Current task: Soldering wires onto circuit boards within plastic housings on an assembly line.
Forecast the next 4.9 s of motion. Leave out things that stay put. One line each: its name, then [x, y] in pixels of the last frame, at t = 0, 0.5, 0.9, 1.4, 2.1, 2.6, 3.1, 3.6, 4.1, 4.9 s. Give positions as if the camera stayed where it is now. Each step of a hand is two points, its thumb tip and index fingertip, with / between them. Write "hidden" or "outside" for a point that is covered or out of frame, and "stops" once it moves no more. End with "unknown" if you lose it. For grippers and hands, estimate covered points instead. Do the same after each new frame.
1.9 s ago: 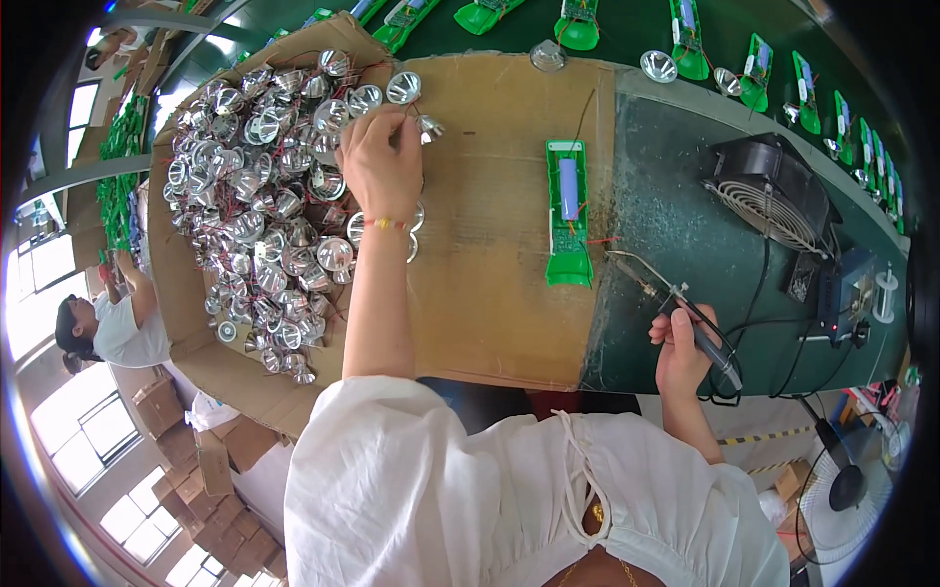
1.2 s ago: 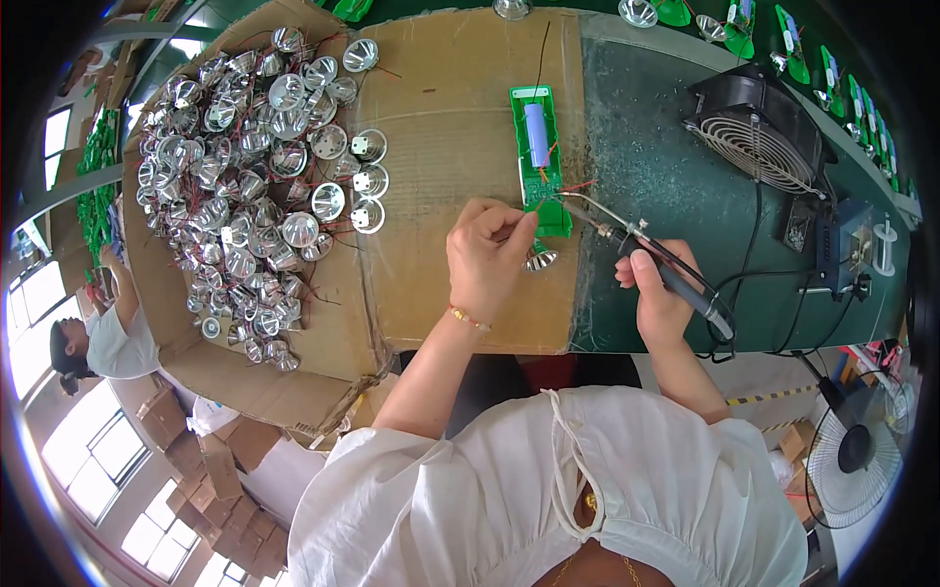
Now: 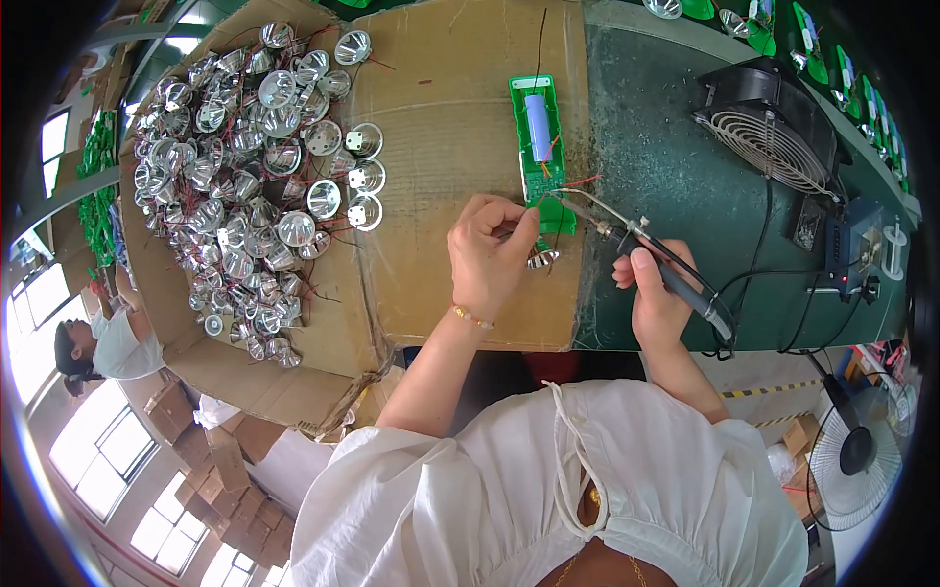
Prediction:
soldering iron with solder feeder: [658, 266] [666, 278] [675, 274] [677, 275] [661, 256] [658, 255] [667, 263] [695, 267] [699, 269] [678, 252]
green plastic housing with battery: [542, 153] [542, 153] [542, 153] [542, 153] [542, 153] [542, 153] [542, 153] [542, 153] [531, 145] outside
silver reflector cup with wires: [543, 258] [543, 256] [543, 255] [545, 256] [544, 260] [545, 259] [543, 260] outside stops
left hand: [532, 211]/[528, 215] [531, 211]/[527, 215] [530, 214]/[517, 211] [537, 232]/[538, 217] [542, 208]/[536, 216] [541, 210]/[536, 218] [541, 211]/[536, 219] [530, 210]/[518, 200] [518, 194]/[486, 171] [511, 15]/[463, 28]
right hand: [638, 247]/[641, 244] [646, 260]/[655, 251] [661, 258]/[664, 249] [666, 261]/[668, 252] [636, 233]/[636, 230] [639, 234]/[637, 232] [650, 240]/[647, 235] [692, 254]/[687, 248] [697, 254]/[691, 250] [662, 239]/[669, 232]

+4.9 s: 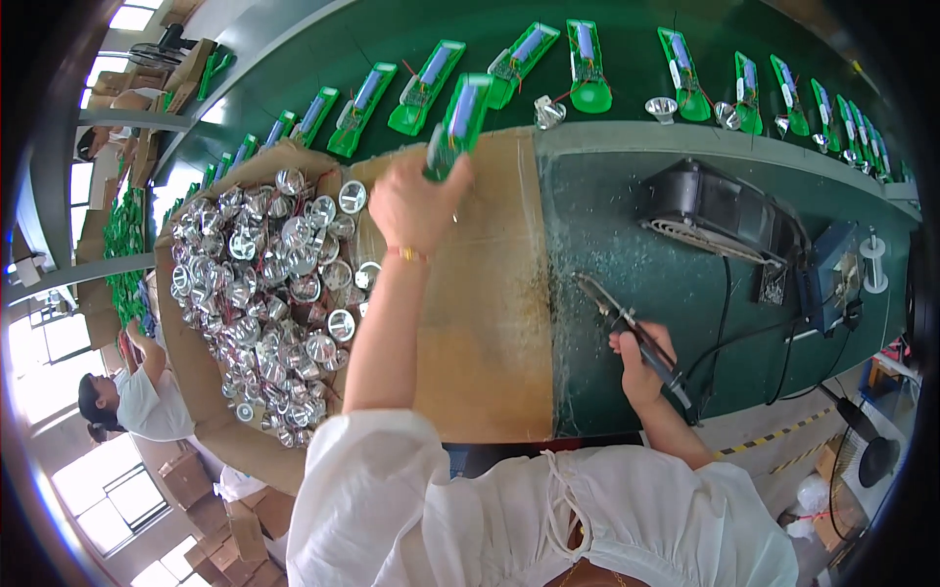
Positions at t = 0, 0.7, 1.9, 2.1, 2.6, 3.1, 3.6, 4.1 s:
soldering iron with solder feeder: [640, 340] [629, 357] [633, 359] [632, 363] [605, 370] [596, 358] [602, 358] [606, 361]
green plastic housing with battery: [458, 126] [490, 30] [478, 56] stops
silver reflector cup with wires: [351, 197] [351, 197] [351, 197] [344, 197] [458, 372] [464, 359] [469, 347] [471, 345]
left hand: [467, 161]/[432, 175] [488, 88]/[469, 81] [369, 220]/[365, 213] [366, 203]/[364, 190] [465, 327]/[463, 333] [487, 321]/[481, 326] [494, 328]/[489, 331] [496, 326]/[490, 329]
right hand: [624, 332]/[631, 325] [612, 350]/[622, 337] [626, 357]/[628, 343] [622, 361]/[624, 348] [579, 364]/[591, 349] [570, 346]/[578, 337] [578, 348]/[585, 340] [584, 348]/[590, 341]

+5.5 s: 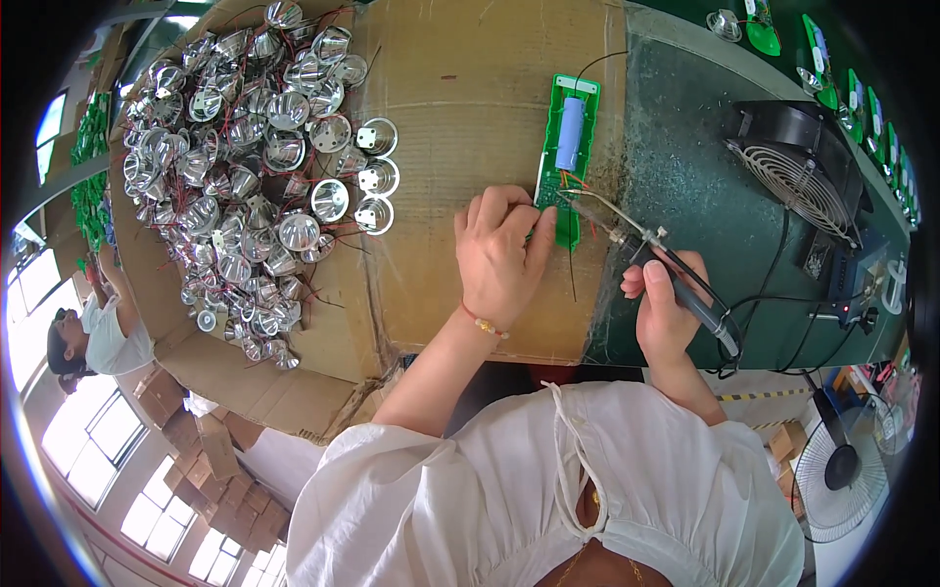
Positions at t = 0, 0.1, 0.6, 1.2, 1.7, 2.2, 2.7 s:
soldering iron with solder feeder: [670, 277] [667, 275] [667, 273] [675, 283] [691, 272] [673, 287] [680, 282]
green plastic housing with battery: [566, 158] [566, 158] [566, 158] [566, 158] [634, 116] [754, 6] [754, 6]
silver reflector cup with wires: hidden hidden hidden hidden [581, 222] [703, 1] [703, 1]
green plastic housing with battery: outside outside outside outside outside outside [635, 65]
left hand: [549, 213]/[536, 219] [550, 213]/[537, 216] [551, 211]/[540, 216] [550, 211]/[539, 217] [587, 165]/[573, 175] outside [572, 167]/[569, 101]
right hand: [651, 260]/[655, 252] [647, 260]/[651, 252] [651, 252]/[651, 247] [663, 266]/[665, 255] [679, 266]/[687, 255] [654, 271]/[670, 257] [664, 271]/[676, 254]

